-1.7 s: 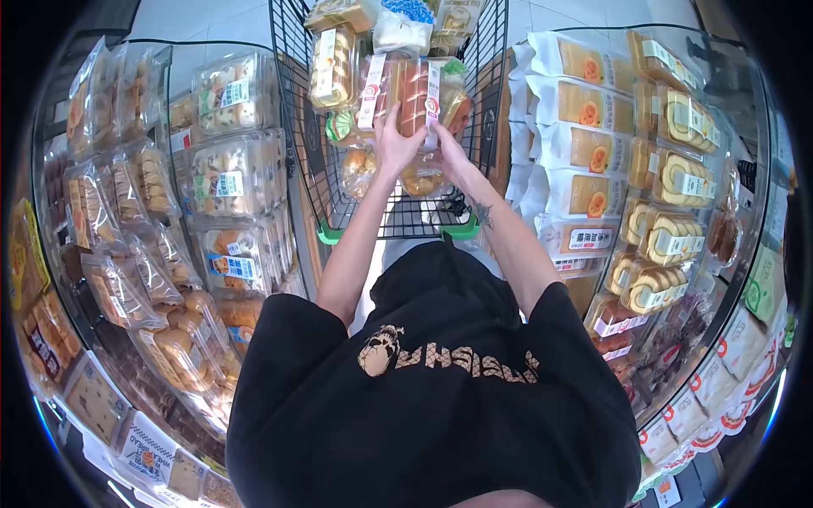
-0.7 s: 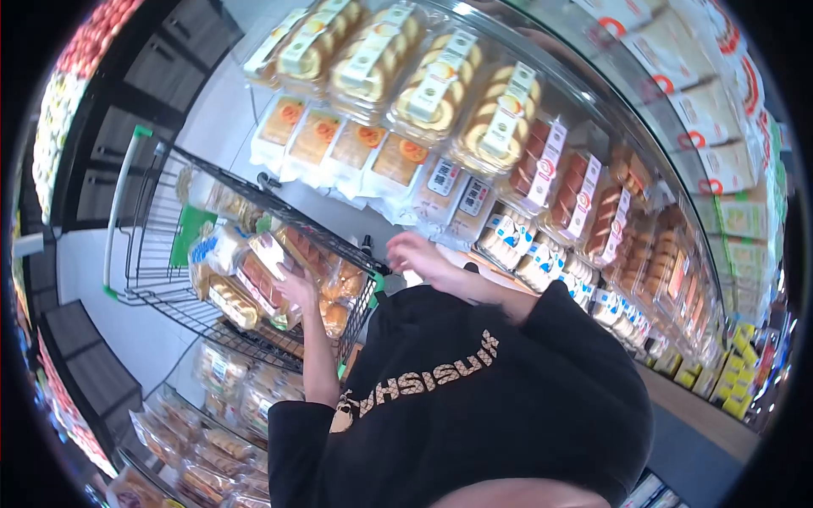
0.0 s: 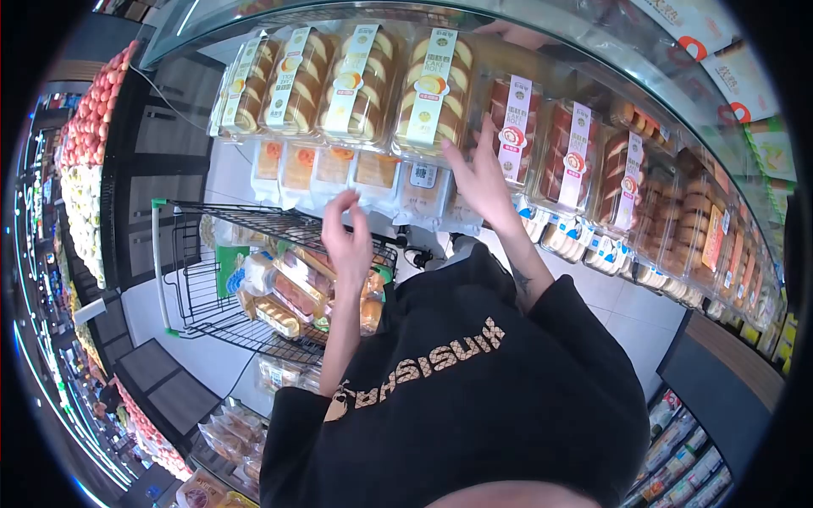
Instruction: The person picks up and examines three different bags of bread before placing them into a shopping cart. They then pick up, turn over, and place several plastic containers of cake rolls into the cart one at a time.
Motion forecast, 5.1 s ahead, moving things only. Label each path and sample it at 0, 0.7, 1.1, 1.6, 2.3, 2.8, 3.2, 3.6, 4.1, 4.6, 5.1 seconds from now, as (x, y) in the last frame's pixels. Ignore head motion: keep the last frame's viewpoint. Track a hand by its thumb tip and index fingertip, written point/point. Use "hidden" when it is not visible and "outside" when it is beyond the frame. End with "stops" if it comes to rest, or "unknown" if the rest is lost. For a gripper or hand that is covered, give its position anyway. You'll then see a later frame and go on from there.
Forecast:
clear box of yellow cake rolls: (433, 94) (440, 153) (371, 228) (346, 331) (343, 335) (384, 294) (326, 270) (290, 312) (276, 304) (271, 296) (270, 286)
black wire shopping cart with green trim: (267, 277) (267, 277) (267, 277) (267, 277) (267, 277) (267, 277) (267, 277) (267, 277) (267, 277) (267, 277) (248, 295)
left hand: (358, 209)/(347, 191) (408, 208)/(390, 180) (378, 308)/(374, 273) (322, 338)/(284, 346) (337, 354)/(323, 384) (338, 335)/(275, 304) (326, 314)/(314, 289) (291, 334)/(292, 327) (270, 320)/(271, 311) (280, 305)/(273, 307) (350, 343)/(336, 335)
right hand: (447, 145)/(486, 121) (461, 202)/(477, 169) (424, 302)/(426, 233) (349, 299)/(334, 295) (317, 300)/(289, 277) (370, 296)/(355, 246) (333, 288)/(340, 264) (286, 321)/(297, 302) (281, 320)/(287, 289) (292, 314)/(291, 299) (369, 285)/(365, 256)

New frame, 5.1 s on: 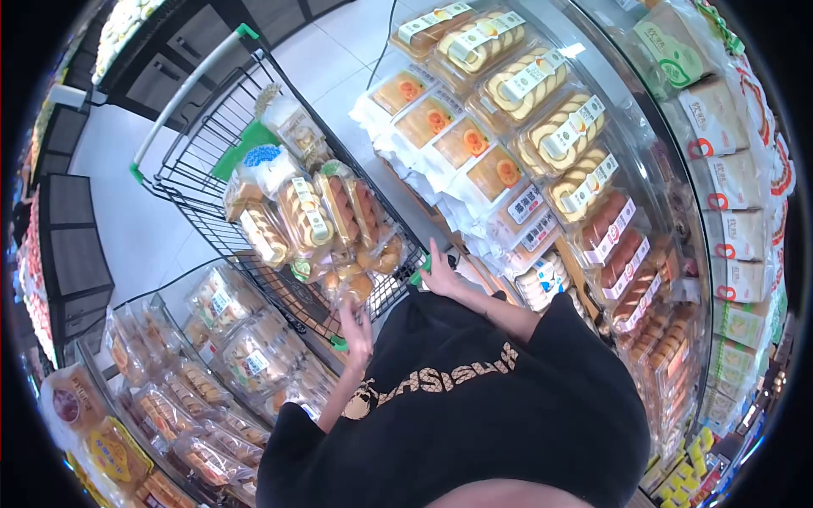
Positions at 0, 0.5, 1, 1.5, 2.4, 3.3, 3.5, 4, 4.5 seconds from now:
clear box of yellow cake rolls: (564, 133) (564, 133) (564, 133) (564, 133) (564, 133) (565, 127) (561, 125) (564, 153) (575, 199)
black wire shopping cart with green trim: (290, 197) (292, 201) (308, 195) (291, 201) (254, 149) stops
left hand: (363, 314)/(352, 298) (382, 316)/(376, 309) (377, 307)/(373, 301) (362, 295)/(359, 289) (324, 258)/(311, 251) (549, 133)/(537, 132) (550, 135)/(528, 138) (566, 186)/(523, 161) (578, 247)/(562, 185)
right hand: (422, 269)/(432, 242) (423, 260)/(424, 233) (421, 251)/(419, 225) (401, 236)/(400, 211) (368, 199)/(369, 184) (582, 174)/(569, 177) (586, 176)/(569, 177) (584, 188)/(581, 183) (594, 255)/(601, 210)

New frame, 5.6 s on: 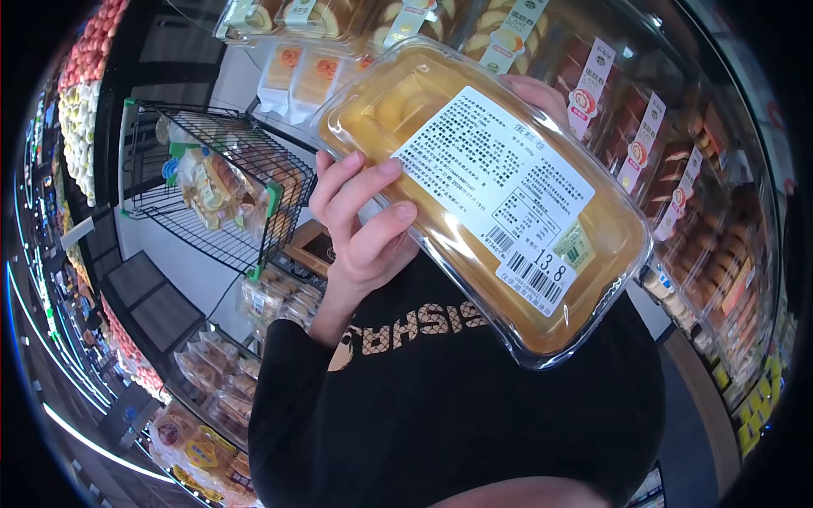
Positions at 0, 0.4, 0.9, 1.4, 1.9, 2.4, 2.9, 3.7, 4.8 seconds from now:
clear box of yellow cake rolls: (485, 201) (478, 205) (402, 154) (281, 183) (229, 241) (248, 228) (244, 236) (239, 233) hidden
clear box of yellow cake rolls: (412, 20) (412, 20) (412, 20) (412, 20) (412, 20) (412, 20) (412, 20) (412, 20) outside
left hand: (430, 200)/(410, 210) (425, 198)/(395, 206) (377, 223)/(363, 169) (245, 221)/(263, 206) (222, 249)/(232, 253) (238, 232)/(251, 239) (242, 247)/(250, 241) (245, 242)/(243, 246) (287, 40)/(310, 39)
right hand: (483, 135)/(496, 90) (472, 153)/(486, 108) (429, 218)/(434, 130) (263, 203)/(271, 168) (225, 236)/(241, 232) (249, 224)/(266, 215) (244, 240)/(248, 230) (246, 246)/(249, 237) (340, 46)/(361, 37)

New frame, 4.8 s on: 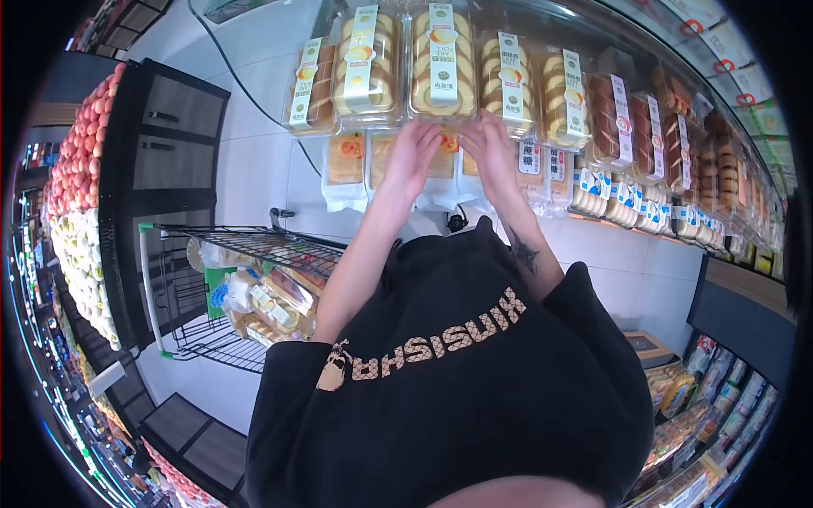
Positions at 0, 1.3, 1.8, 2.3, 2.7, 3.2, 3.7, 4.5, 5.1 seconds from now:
clear box of yellow cake rolls: (441, 63) (456, 143) (461, 263) (421, 277) (372, 305) (370, 212) (311, 324) (341, 322) (346, 318)
left hand: (415, 118)/(421, 119) (442, 213)/(415, 156) (414, 240)/(390, 202) (399, 230)/(368, 206) (382, 226)/(385, 195) (364, 303)/(345, 231) (295, 343)/(303, 320) (328, 336)/(334, 321) (334, 334)/(342, 318)
right hand: (486, 120)/(482, 112) (472, 228)/(490, 160) (452, 226)/(469, 183) (442, 254)/(469, 253) (407, 319)/(404, 336) (386, 297)/(405, 210) (314, 338)/(299, 297) (330, 320)/(340, 291) (336, 312)/(354, 285)

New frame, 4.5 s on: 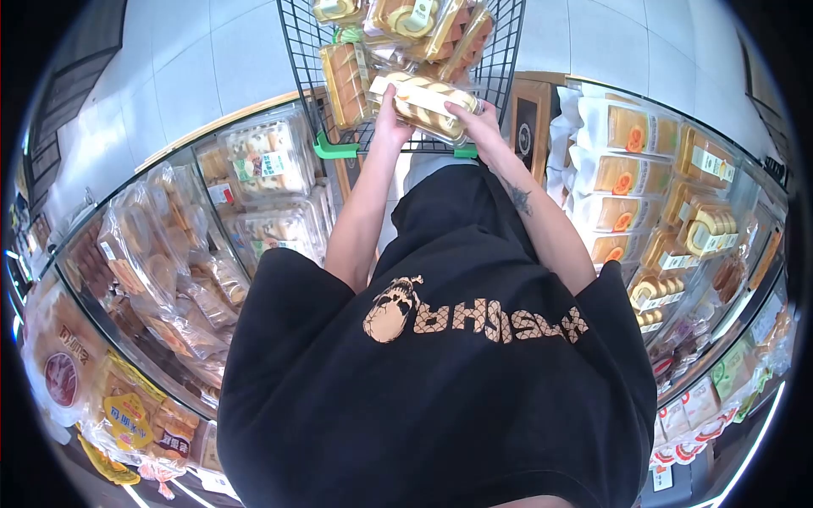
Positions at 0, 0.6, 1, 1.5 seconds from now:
left hand: (391, 85)/(410, 86) (388, 89)/(410, 92) (395, 94)/(408, 97) (400, 99)/(399, 98)

